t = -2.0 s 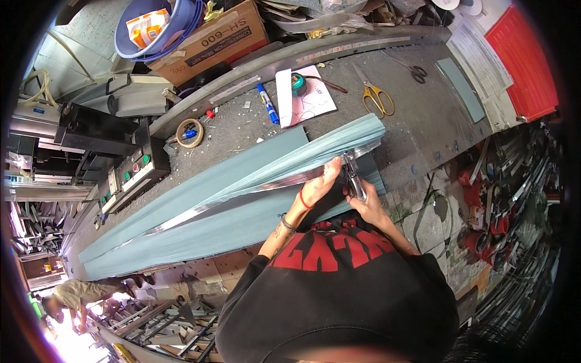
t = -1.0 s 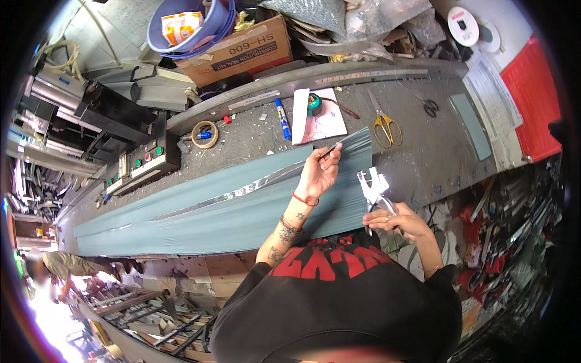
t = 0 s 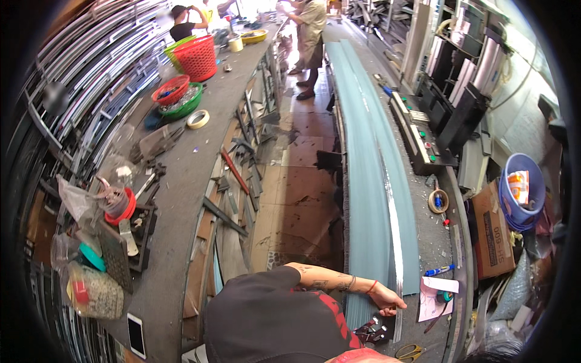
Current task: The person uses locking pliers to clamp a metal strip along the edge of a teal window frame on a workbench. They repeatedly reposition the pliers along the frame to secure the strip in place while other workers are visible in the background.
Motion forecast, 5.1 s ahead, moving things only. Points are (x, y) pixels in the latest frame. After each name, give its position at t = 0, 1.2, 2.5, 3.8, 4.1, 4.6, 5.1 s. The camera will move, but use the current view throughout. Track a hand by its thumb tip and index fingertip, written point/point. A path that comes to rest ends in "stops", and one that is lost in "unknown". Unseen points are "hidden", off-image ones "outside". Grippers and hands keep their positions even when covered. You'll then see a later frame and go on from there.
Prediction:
silver punch pliers: (373, 330) (405, 331) (397, 273) (380, 165) (359, 156) (349, 153) (348, 154)
teal pleated blind with metal strip: (370, 195) (370, 209) (368, 176) (362, 132) (365, 135) (362, 133) (362, 130)
left hand: (407, 307)/(390, 311) (398, 307)/(391, 316) (384, 198)/(382, 200) (374, 152)/(369, 161) (376, 158)/(368, 162) (371, 151)/(361, 155) (371, 147)/(360, 153)
right hand: (367, 335)/(383, 322) (382, 330)/(396, 322) (372, 272)/(397, 270) (367, 161)/(373, 164) (338, 139)/(356, 157) (330, 138)/(347, 159) (333, 140)/(349, 162)

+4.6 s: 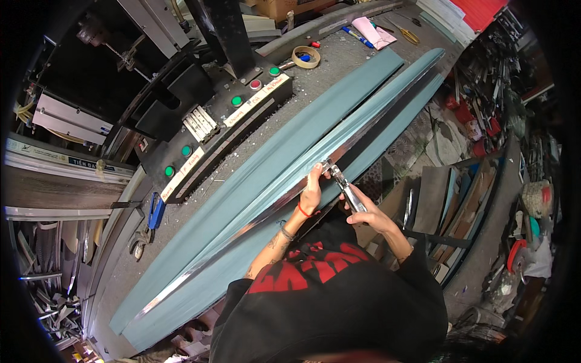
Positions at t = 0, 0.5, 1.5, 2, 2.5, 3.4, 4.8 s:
silver punch pliers: (345, 186) (346, 186) (344, 183) (341, 181) (343, 183) (353, 241) (332, 128)
teal pleated blind with metal strip: (286, 200) (286, 199) (286, 199) (291, 198) (293, 195) (291, 160) (254, 209)
left hand: (316, 164)/(326, 175) (320, 164)/(330, 175) (323, 164)/(332, 177) (322, 167)/(331, 178) (325, 167)/(329, 181) (300, 154)/(317, 155) (310, 144)/(323, 141)
right hand: (352, 222)/(345, 185) (352, 215)/(344, 181) (353, 211)/(339, 178) (345, 204)/(340, 189) (346, 207)/(344, 202) (351, 275)/(347, 259) (343, 159)/(332, 137)

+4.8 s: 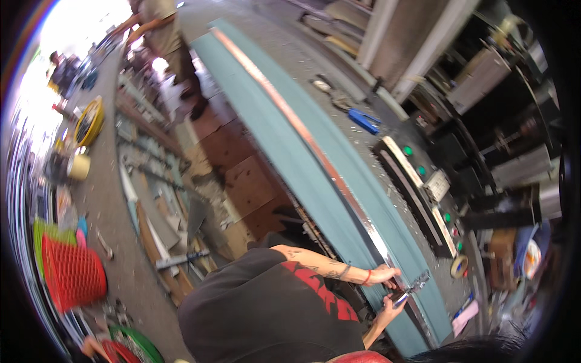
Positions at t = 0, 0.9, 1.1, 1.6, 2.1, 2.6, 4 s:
silver punch pliers: (411, 289) (372, 243) (352, 220) (283, 147) (291, 136) (304, 120) (325, 129)
teal pleated blind with metal strip: (338, 209) (323, 180) (323, 180) (300, 142) (297, 145) (291, 141) (283, 118)
left hand: (400, 271)/(397, 280) (304, 160)/(312, 158) (282, 134)/(287, 131) (281, 99)/(285, 90) (288, 112)/(290, 109) (289, 110)/(292, 108) (298, 117)/(299, 110)
right hand: (386, 298)/(402, 288) (356, 264)/(359, 240) (335, 244)/(337, 223) (262, 171)/(272, 153) (266, 153)/(280, 140) (279, 136)/(295, 121) (296, 136)/(318, 125)

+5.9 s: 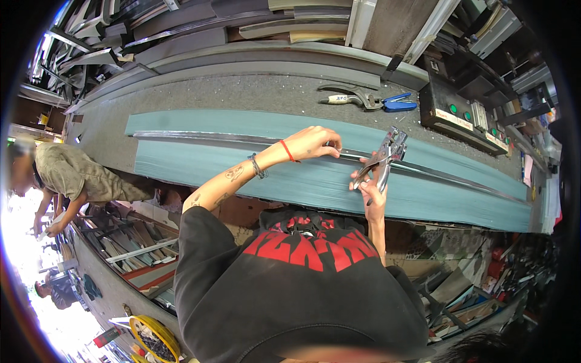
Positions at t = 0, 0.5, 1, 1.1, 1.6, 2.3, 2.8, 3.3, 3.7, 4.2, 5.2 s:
silver punch pliers: (384, 157) (385, 159) (385, 157) (385, 156) (384, 157) (381, 153) (380, 155) (386, 156) (383, 154) (373, 153) (386, 143)
teal pleated blind with metal strip: (327, 168) (328, 168) (328, 170) (328, 170) (328, 170) (332, 171) (336, 172) (340, 172) (338, 172) (337, 171) (347, 160)
left hand: (339, 157)/(335, 149) (336, 155)/(339, 146) (329, 154)/(337, 148) (331, 154)/(338, 148) (330, 155)/(335, 151) (334, 156)/(335, 148) (344, 150)/(337, 147) (342, 146)/(335, 144) (344, 148)/(336, 145) (339, 147)/(335, 142) (351, 126)/(344, 122)
right hand: (365, 185)/(375, 153) (365, 186)/(374, 155) (365, 185)/(373, 155) (365, 185)/(374, 154) (366, 185)/(375, 153) (364, 182)/(371, 148) (364, 184)/(369, 154) (370, 183)/(376, 156) (369, 182)/(375, 155) (365, 181)/(373, 154) (370, 173)/(380, 140)

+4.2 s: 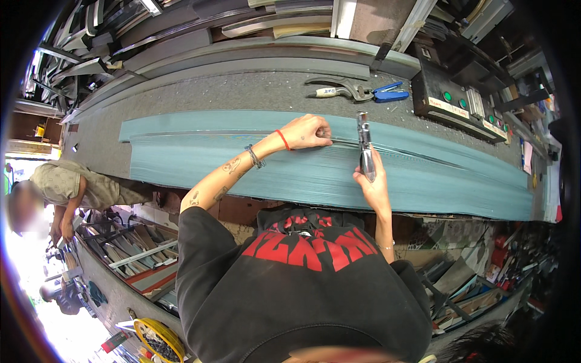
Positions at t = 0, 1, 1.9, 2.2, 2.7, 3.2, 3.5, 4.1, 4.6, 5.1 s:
silver punch pliers: (365, 145) (377, 135) (369, 148) (366, 157) (362, 170) (343, 208) (341, 199) stops
teal pleated blind with metal strip: (329, 166) (337, 154) (332, 163) (331, 164) (328, 169) (329, 164) (326, 167) (326, 167) (324, 168) (322, 173)
left hand: (330, 142)/(325, 136) (339, 119)/(333, 115) (327, 155)/(327, 145) (333, 184)/(330, 183) (328, 156)/(331, 164) (335, 153)/(337, 163) (336, 163)/(341, 169) (332, 171)/(336, 180) (336, 172)/(339, 181) (327, 178)/(331, 183)
right hand: (357, 175)/(365, 146) (362, 166)/(371, 132) (361, 187)/(358, 147) (360, 194)/(357, 157) (350, 209)/(350, 173) (327, 243)/(344, 201) (325, 231)/(341, 189) (324, 229)/(341, 187) (326, 228)/(337, 189) (331, 215)/(335, 205)

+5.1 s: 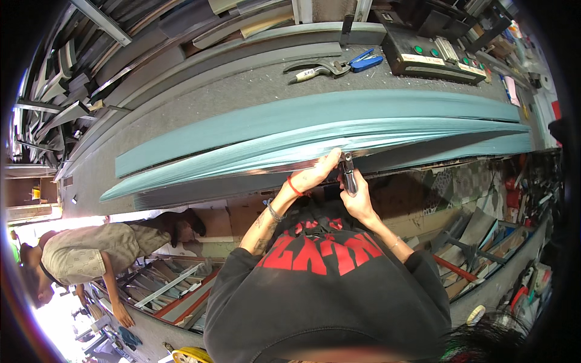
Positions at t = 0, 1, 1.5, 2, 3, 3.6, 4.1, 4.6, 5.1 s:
silver punch pliers: (349, 173) (385, 197) (461, 167) (465, 168) (478, 168) (415, 182) (357, 180) (323, 124) (310, 126)
teal pleated blind with metal strip: (322, 151) (354, 128) (444, 127) (451, 123) (470, 132) (379, 132) (336, 142) (340, 138) (332, 142)
left hand: (328, 154)/(333, 159) (333, 135)/(335, 148) (347, 165)/(336, 118) (345, 176)/(347, 123) (459, 135)/(461, 117) (281, 138)/(267, 127) (232, 144)/(229, 140) (229, 147)/(227, 142) (233, 146)/(229, 145)
right hand: (343, 190)/(344, 179) (401, 231)/(382, 208) (456, 193)/(454, 173) (461, 190)/(458, 172) (474, 186)/(472, 173) (430, 202)/(402, 188) (386, 206)/(349, 184) (351, 161)/(313, 131) (332, 158)/(302, 132)

